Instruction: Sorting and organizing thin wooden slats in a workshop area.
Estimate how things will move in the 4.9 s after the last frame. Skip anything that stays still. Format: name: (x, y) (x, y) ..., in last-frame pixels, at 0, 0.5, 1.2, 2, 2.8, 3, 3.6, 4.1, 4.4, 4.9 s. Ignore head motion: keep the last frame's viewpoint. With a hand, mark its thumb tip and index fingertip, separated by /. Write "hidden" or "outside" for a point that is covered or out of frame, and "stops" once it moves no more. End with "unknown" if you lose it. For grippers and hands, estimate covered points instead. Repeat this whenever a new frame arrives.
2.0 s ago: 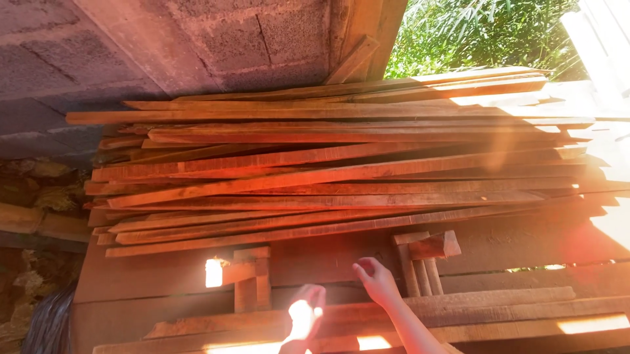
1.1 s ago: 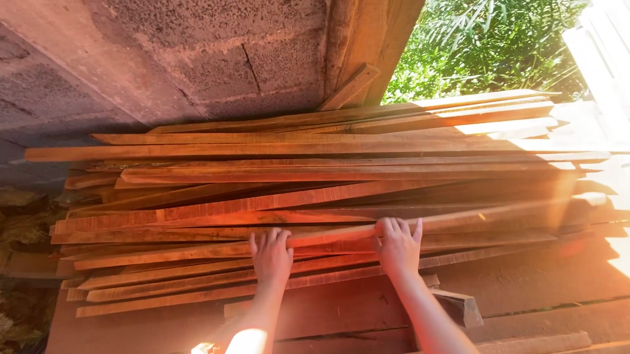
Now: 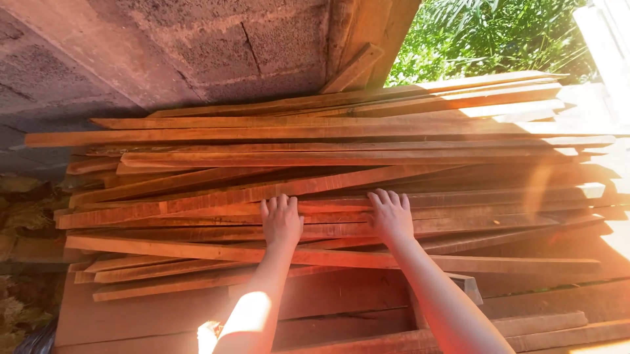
saw-marked wooden slat with tapered tip: (300, 186) (309, 201) (333, 218) (348, 193) outside outside outside stops
short wooden slat with jagged pointed tip: (384, 340) (384, 340) (384, 340) (384, 340) (384, 340) (384, 340) (384, 340) (364, 339) (368, 345) outside
reddish wooden slat with dark knots: (335, 206) (338, 219) (342, 226) (346, 234) stops
left hand: (300, 219)/(292, 199) (312, 222)/(294, 196) (309, 226)/(298, 214) (294, 215)/(265, 188) outside outside outside outside outside outside
right hand: (364, 215)/(368, 194) (359, 215)/(365, 197) (370, 223)/(378, 202) (378, 201)/(384, 184) outside outside outside outside outside outside

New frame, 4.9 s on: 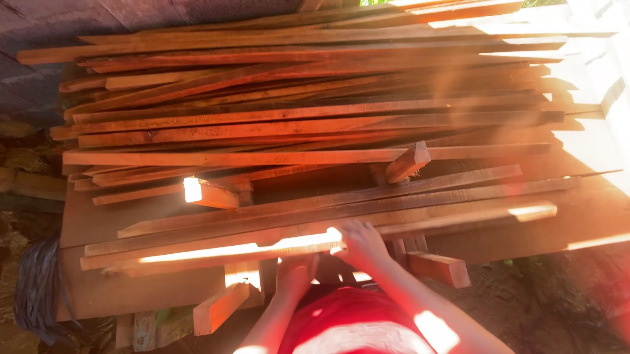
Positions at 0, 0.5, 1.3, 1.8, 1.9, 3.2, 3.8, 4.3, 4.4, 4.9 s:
short wooden slat with jagged pointed tip: (340, 237) (351, 252) (348, 255) (343, 256) (340, 259) (347, 259) (349, 260) (345, 260) stops
long light orange wooden slat: (330, 227) (344, 227) stops
left hand: (311, 258)/(302, 262) (305, 267)/(299, 246) (307, 265)/(297, 252) (305, 275)/(294, 258) (302, 274)/(293, 257) (312, 273)/(304, 259) (318, 273)/(310, 258) (313, 270)/(307, 258) (313, 270)/(306, 255) (303, 247)/(301, 227)
right hand: (337, 252)/(334, 230) (341, 263)/(340, 248) (351, 265)/(356, 252) (343, 267)/(349, 250) (347, 264)/(353, 248) (359, 265)/(360, 251) (356, 267)/(360, 252) (351, 268)/(356, 253) (351, 263)/(354, 248) (350, 236)/(354, 218)

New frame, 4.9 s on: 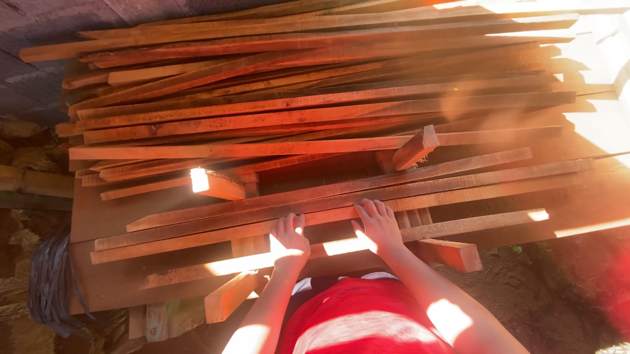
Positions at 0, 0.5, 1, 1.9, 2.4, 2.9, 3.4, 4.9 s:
long light orange wooden slat: (342, 213) (338, 231) (336, 232) (337, 235) (336, 234) (334, 226) (343, 233) (338, 232)
long dark brown wooden slat: (345, 201) (345, 201) (345, 201) (345, 201) (345, 201) (345, 201) (344, 200) (343, 218)
left hand: (305, 236)/(302, 215) (301, 255)/(301, 238) (311, 265)/(311, 249) (312, 266)/(297, 236) (313, 264)/(299, 236) (311, 265)/(296, 234) (316, 253)/(297, 230) (311, 268)/(303, 244)
right hand: (352, 223)/(356, 205) (358, 229)/(357, 220) (340, 242)/(349, 229) (335, 249)/(342, 226) (333, 240)/(337, 224) (332, 239)/(334, 222) (338, 230)/(338, 224) (331, 230)/(339, 221)

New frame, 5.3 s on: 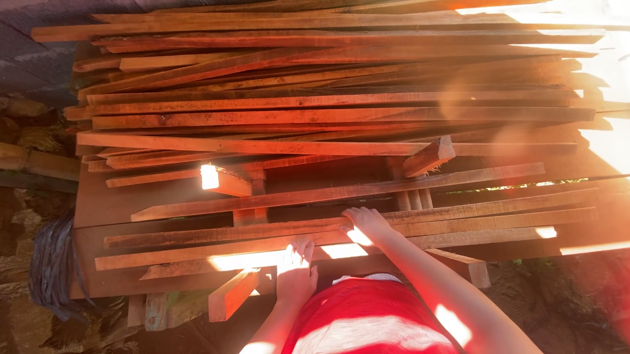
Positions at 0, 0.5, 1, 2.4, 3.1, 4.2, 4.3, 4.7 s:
saw-marked wooden slat with tapered tip: (340, 192) (340, 192) (340, 192) (337, 199) (336, 208) (337, 206) stops
right hand: (340, 227)/(344, 212) (336, 227)/(344, 214) (337, 224)/(338, 212) (324, 207)/(331, 193) (328, 211)/(336, 199) (318, 219)/(346, 211) (319, 220)/(349, 214) (320, 223)/(339, 204)

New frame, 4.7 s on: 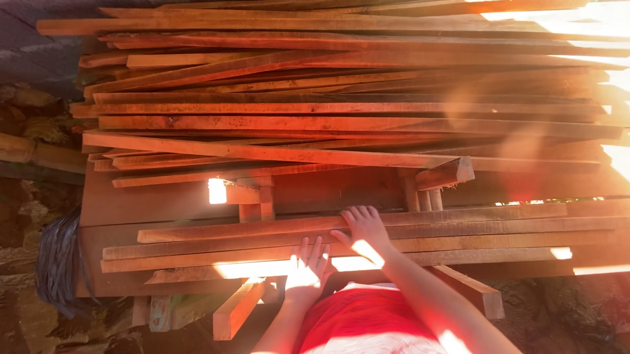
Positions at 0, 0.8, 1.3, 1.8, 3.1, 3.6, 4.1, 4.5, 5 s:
saw-marked wooden slat with tapered tip: (352, 221) (356, 222) (351, 202) (352, 200) (347, 209) stops
short wooden slat with jagged pointed tip: (358, 263) (358, 263) (357, 241) (358, 238) (351, 246) (352, 252) stops
long light orange wooden slat: (355, 249) (355, 249) (355, 227) (356, 224) (348, 232) (349, 238) stops
long dark brown wooden slat: (359, 235) (359, 235) (361, 215) (361, 211) (351, 219) (353, 225) stops
left hand: (332, 272)/(325, 245) (329, 274)/(323, 245) (323, 252)/(319, 223) (325, 250)/(319, 222) (321, 260)/(320, 243) (321, 265)/(319, 246) stops
right hand: (333, 241)/(351, 221) (364, 271)/(358, 227) (353, 253)/(355, 200) (338, 203)/(359, 186) (336, 223)/(356, 216) (335, 231)/(359, 217) (337, 224)/(352, 201) (335, 226)/(353, 205) (336, 236)/(354, 211)

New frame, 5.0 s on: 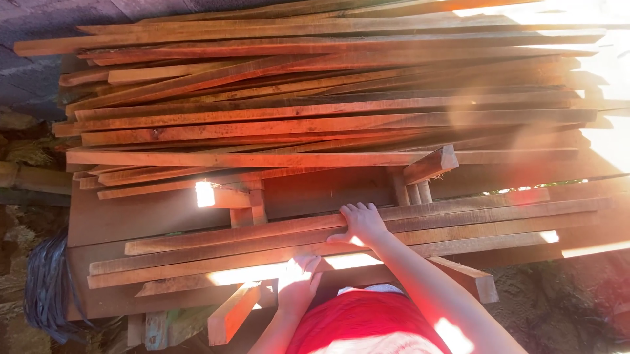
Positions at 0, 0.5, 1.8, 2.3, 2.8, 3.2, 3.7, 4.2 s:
saw-marked wooden slat with tapered tip: (340, 220) (339, 223) (339, 223) (338, 224) (348, 227) (345, 258) (359, 258) (360, 256)
short wooden slat with jagged pointed tip: (348, 261) (348, 261) (347, 203) (338, 204) stops
left hand: (321, 273)/(318, 258) (315, 267)/(314, 251) (332, 281)/(319, 245) (330, 282)/(320, 246) (326, 280)/(318, 251) (326, 275)/(319, 249) (316, 268)/(313, 249) (316, 269)/(316, 251)
right hand: (330, 245)/(348, 217) (335, 266)/(341, 220) (329, 221)/(332, 200) (337, 232)/(343, 213) (335, 238)/(344, 220) (347, 271)/(361, 257) (363, 263)/(358, 244) (361, 264)/(361, 241)

